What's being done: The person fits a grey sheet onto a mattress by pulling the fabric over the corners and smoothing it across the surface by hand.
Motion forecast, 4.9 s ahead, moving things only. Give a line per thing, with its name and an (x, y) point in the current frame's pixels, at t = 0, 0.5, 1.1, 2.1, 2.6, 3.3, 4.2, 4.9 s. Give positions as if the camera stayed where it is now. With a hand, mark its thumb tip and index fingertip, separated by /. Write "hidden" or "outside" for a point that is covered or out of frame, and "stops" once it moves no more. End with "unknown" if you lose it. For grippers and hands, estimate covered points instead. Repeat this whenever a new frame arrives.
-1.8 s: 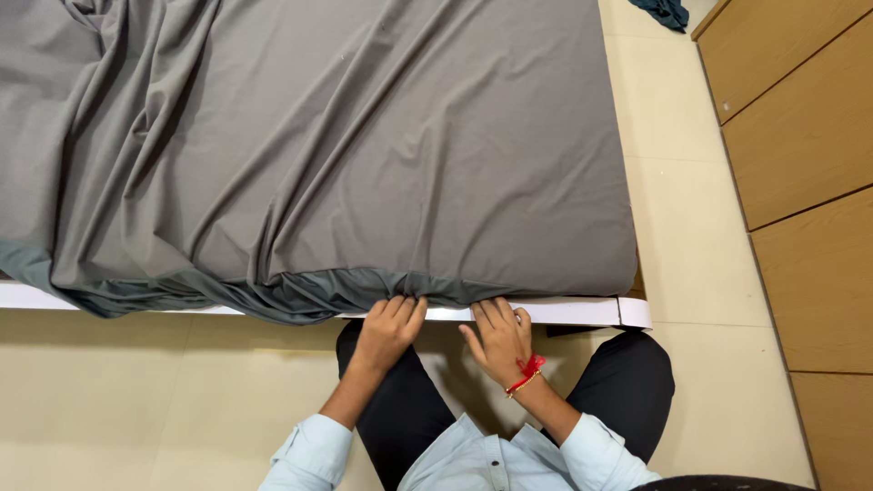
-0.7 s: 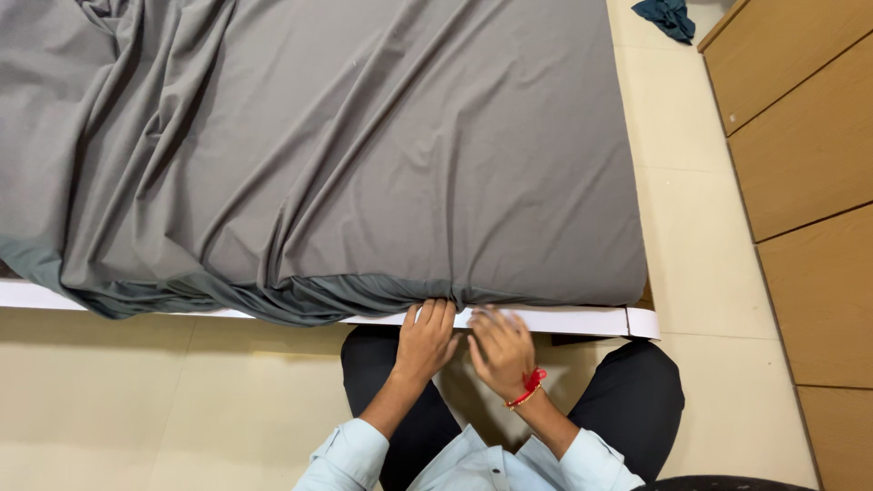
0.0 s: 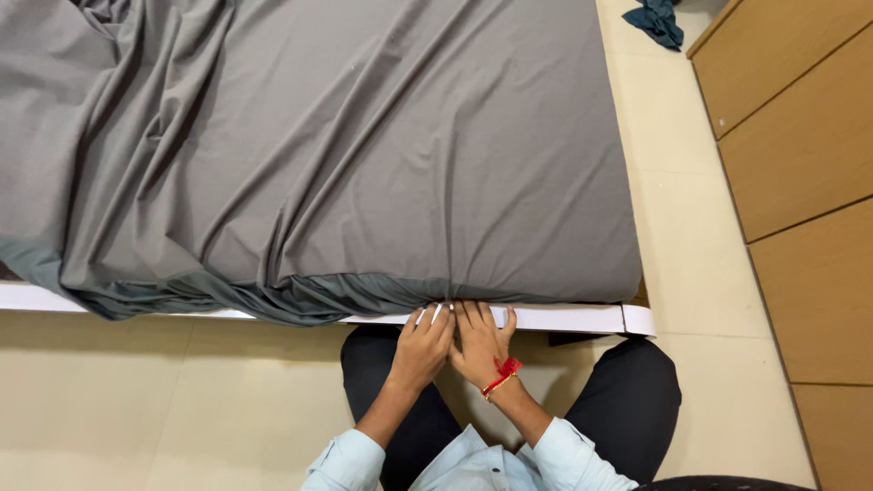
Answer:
grey fitted sheet: (318, 150) (319, 149) (304, 149) (299, 139) (297, 129) (307, 130) (314, 142) (335, 149)
left hand: (450, 332)/(451, 307) (443, 340)/(443, 304) (447, 301)/(459, 278) (399, 261)/(380, 212) (398, 260)/(376, 207) (395, 266)/(376, 209) (392, 276)/(374, 221) (386, 264)/(372, 210)
right hand: (448, 338)/(457, 300) (453, 340)/(457, 307) (497, 333)/(510, 309) (576, 254)/(583, 257) (600, 246)/(604, 253) (564, 252)/(588, 242) (511, 260)/(534, 215) (491, 305)/(512, 232)

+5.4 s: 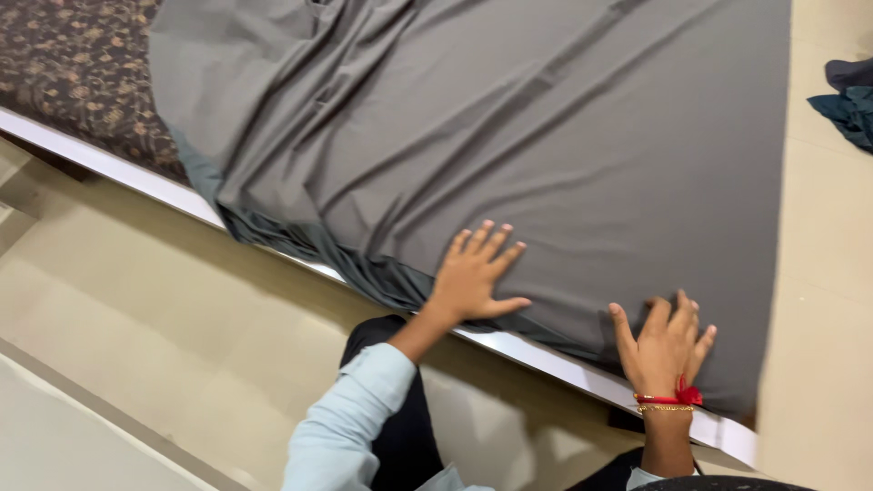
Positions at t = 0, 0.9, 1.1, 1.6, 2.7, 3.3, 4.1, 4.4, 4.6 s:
grey fitted sheet: (484, 157) (396, 150) (399, 144) (394, 140) (376, 141) (399, 131) (403, 138) (412, 134) (428, 139)
left hand: (527, 302)/(520, 242) (268, 202)/(251, 217) (282, 220)/(263, 219) (379, 307)/(386, 288) (289, 279)/(295, 272) (415, 336)/(421, 297) (428, 361)/(433, 313) (424, 331)/(436, 311) (447, 364)/(465, 346)
right hand: (609, 309)/(647, 297) (508, 298)/(517, 259) (508, 296)/(522, 259) (443, 313)/(445, 306) (420, 320)/(418, 311) (418, 336)/(443, 307) (436, 364)/(476, 335) (444, 362)/(482, 331) (469, 381)/(501, 355)

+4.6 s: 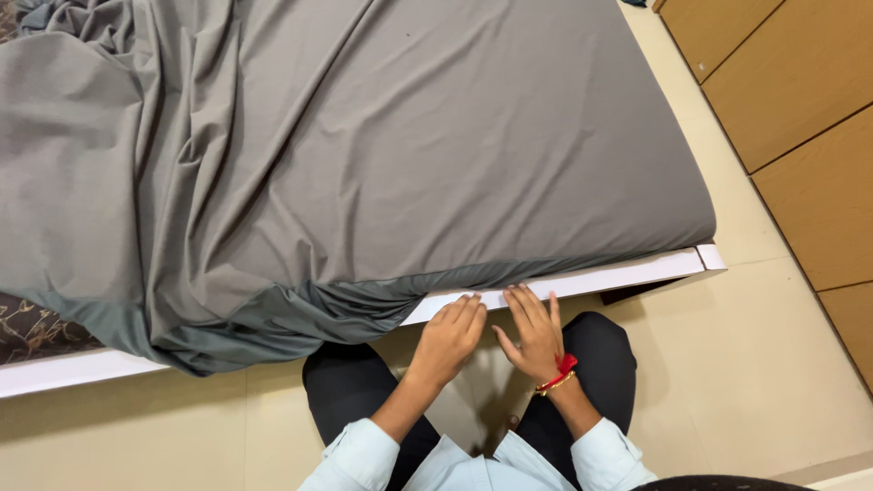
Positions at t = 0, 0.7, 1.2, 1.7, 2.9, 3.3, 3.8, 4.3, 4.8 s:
grey fitted sheet: (330, 157) (338, 160) (324, 168) (330, 163) (357, 142) (354, 141) (342, 142) (326, 150) (320, 151)
left hand: (474, 328)/(481, 302) (492, 327)/(508, 297) (504, 331)/(514, 293) (465, 280)/(445, 225) (455, 292)/(449, 221) (452, 293)/(447, 222) (449, 294)/(439, 222) (376, 251)/(345, 210) (379, 256)/(350, 212)
right hand: (495, 329)/(506, 291) (524, 315)/(534, 284) (525, 296)/(536, 273) (595, 226)/(609, 228) (662, 249)/(682, 225) (653, 255)/(666, 228) (549, 239)/(569, 200) (556, 222)/(578, 188) (501, 236)/(520, 201)

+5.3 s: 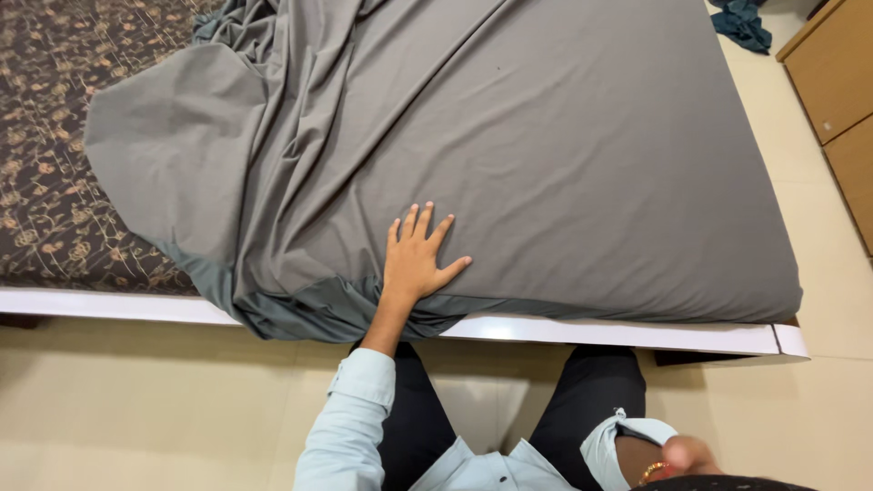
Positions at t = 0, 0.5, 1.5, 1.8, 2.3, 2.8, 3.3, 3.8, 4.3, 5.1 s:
grey fitted sheet: (457, 164) (445, 163) (404, 166) (405, 174) (404, 176) (392, 171) (380, 166) (360, 171) (348, 164) (353, 153)
left hand: (467, 262)/(448, 217) (463, 262)/(443, 219) (253, 316)/(228, 329) (114, 328)/(125, 323) (104, 318)/(101, 309) (74, 296)/(89, 287) (186, 264)/(149, 271) outside (72, 231)/(0, 223) outside
right hand: (584, 412)/(558, 354) (530, 379)/(522, 328) (441, 272)/(455, 235) (365, 311)/(365, 259) (363, 319)/(359, 269) (363, 319)/(359, 269) (277, 323)/(270, 262) (244, 310)/(233, 277) (240, 325)/(231, 274) (242, 330)/(233, 273)

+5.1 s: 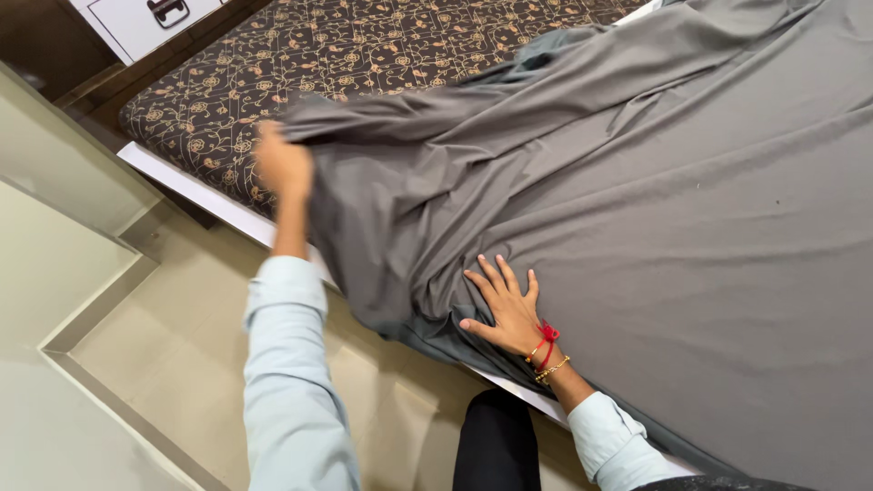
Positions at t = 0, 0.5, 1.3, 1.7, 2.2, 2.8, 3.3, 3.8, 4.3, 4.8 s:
grey fitted sheet: (628, 218) (611, 232) (622, 247) (621, 268) (697, 302) (706, 289) (658, 271) (582, 242) (554, 237) (555, 242)
left hand: (287, 152)/(284, 137) (350, 203)/(348, 200) (409, 223)/(395, 188) (399, 216)/(393, 185) (506, 366)/(519, 307) (475, 355)/(504, 300) (478, 364)/(512, 311) (287, 253)/(274, 246) (257, 231)/(279, 226) (249, 190)/(240, 175)
right hand: (459, 325)/(469, 272) (456, 327)/(467, 272) (459, 335)/(477, 274) (582, 360)/(610, 318) (602, 372)/(633, 333) (598, 373)/(631, 328) (600, 379)/(632, 336) (633, 377)/(658, 338) (633, 384)/(647, 344) (634, 387)/(649, 348)

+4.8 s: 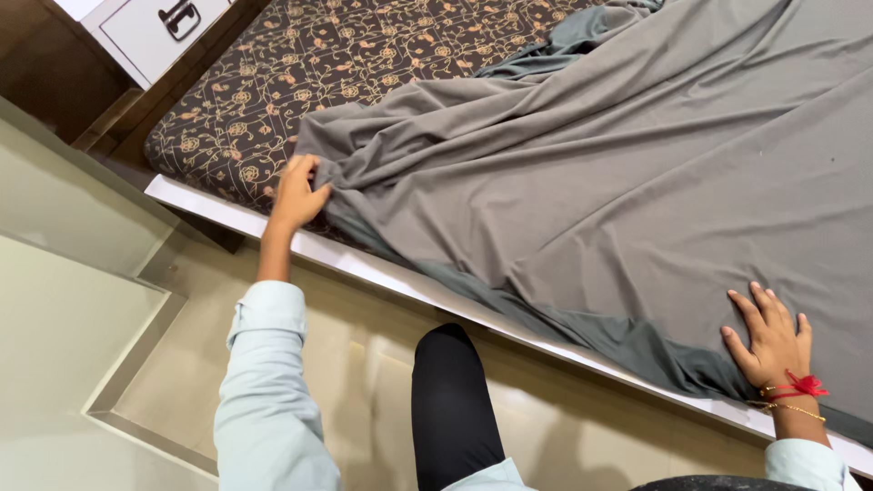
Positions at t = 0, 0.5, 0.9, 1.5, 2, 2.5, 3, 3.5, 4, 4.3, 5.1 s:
grey fitted sheet: (641, 198) (645, 189) (687, 205) (702, 220) (692, 228) (601, 192) (576, 178) (589, 194) (560, 195) (556, 193) (534, 183)
left hand: (320, 182)/(310, 168) (400, 197)/(380, 180) (507, 249)/(495, 245) (495, 232)/(472, 197) (480, 256)/(487, 211) (300, 129)/(302, 132) (266, 159)/(275, 137) (316, 219)/(282, 199) (327, 208)/(333, 201) (364, 206)/(353, 187) (212, 152)/(207, 153)
right hand: (723, 331)/(734, 292) (720, 325)/(728, 286) (713, 323)/(720, 285) (588, 298)/(609, 252) (485, 280)/(495, 217) (469, 280)/(474, 220) (461, 271)/(466, 215) (461, 268)/(464, 224) (407, 255)/(427, 217) (366, 234)/(370, 186) (354, 215)/(345, 178)

